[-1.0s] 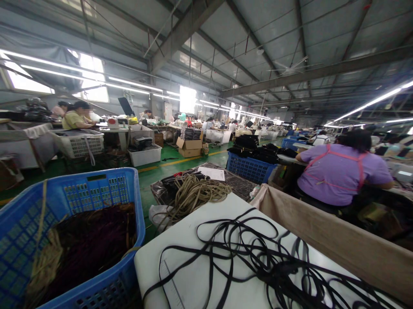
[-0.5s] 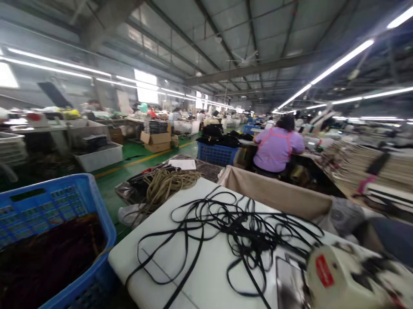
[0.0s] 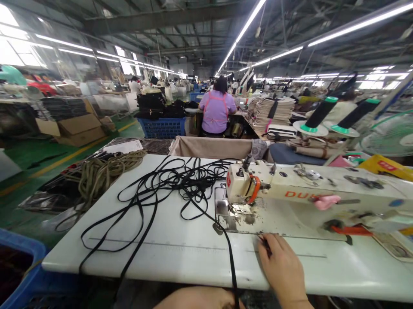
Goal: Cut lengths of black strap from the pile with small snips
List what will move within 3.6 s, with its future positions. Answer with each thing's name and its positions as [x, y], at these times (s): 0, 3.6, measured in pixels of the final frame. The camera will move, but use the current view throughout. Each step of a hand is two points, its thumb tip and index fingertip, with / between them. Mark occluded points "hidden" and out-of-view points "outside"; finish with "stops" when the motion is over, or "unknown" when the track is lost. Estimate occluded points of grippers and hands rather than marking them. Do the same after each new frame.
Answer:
small metal thread snips: [265, 245] [376, 226]
left hand: outside [193, 198]/[195, 201]
right hand: [261, 239]/[261, 238] [347, 218]/[339, 212]

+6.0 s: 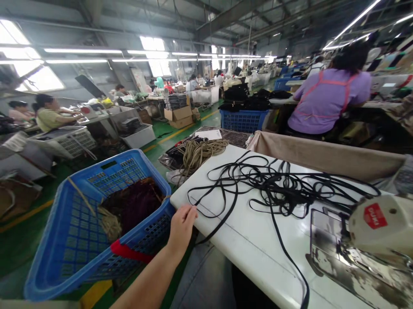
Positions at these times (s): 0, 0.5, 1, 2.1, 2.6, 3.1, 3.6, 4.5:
long black strap: [258, 187] [252, 190] [250, 191] [249, 200] [253, 200] [254, 200] [250, 199] [256, 199]
small metal thread snips: hidden hidden [319, 306] [255, 289] [274, 304] outside [294, 308] outside
left hand: [195, 207]/[195, 218] [187, 217]/[186, 212] [198, 244]/[200, 240] [244, 277]/[245, 284] [255, 280]/[252, 281] [262, 280]/[262, 274] [258, 283]/[258, 270] [264, 247]/[265, 246]

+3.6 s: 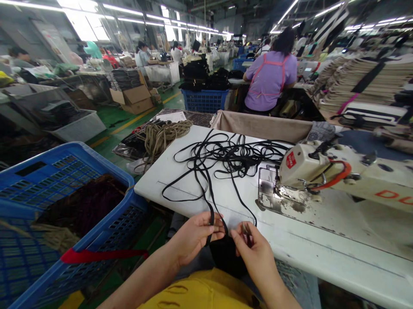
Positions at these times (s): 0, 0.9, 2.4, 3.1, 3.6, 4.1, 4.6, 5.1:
long black strap: [213, 167] [216, 166] [216, 169] [222, 167] [221, 169] [227, 172] [232, 170] [227, 169]
small metal thread snips: [247, 234] [237, 248] [304, 280] [353, 308] outside outside [314, 283] [343, 305]
left hand: [221, 227]/[222, 219] [223, 199]/[225, 200] [203, 160]/[205, 162] [191, 154]/[188, 157] [307, 294]/[300, 299] [272, 217]/[265, 221] [283, 222]/[273, 227] [239, 187]/[232, 189]
right hand: [230, 228]/[234, 237] [218, 250]/[211, 244] [286, 269]/[279, 283] [328, 293]/[316, 298] [324, 297]/[307, 289] [338, 306]/outside [296, 270]/[279, 263] [317, 288]/[307, 296]

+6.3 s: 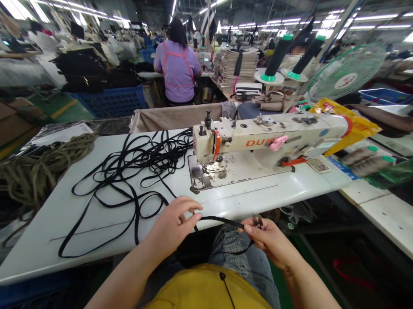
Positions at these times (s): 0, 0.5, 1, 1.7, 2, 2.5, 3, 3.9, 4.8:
small metal thread snips: [258, 222] [266, 218] [260, 216] [243, 239] [242, 237] [240, 236] [239, 235] [236, 234] [232, 236]
left hand: [200, 215]/[200, 214] [224, 251]/[221, 251] [232, 259]/[231, 249] [234, 250]/[232, 233] [234, 250]/[231, 232] [235, 249]/[231, 232] [235, 247]/[231, 233] [238, 238]/[231, 248] [236, 238]/[226, 248]
right hand: [244, 225]/[240, 228] [251, 218]/[252, 223] [248, 216]/[247, 213] [248, 242]/[242, 236] [247, 241]/[242, 235] [244, 241]/[240, 236] [244, 241]/[241, 237] [239, 240]/[237, 240] [236, 237]/[232, 243]

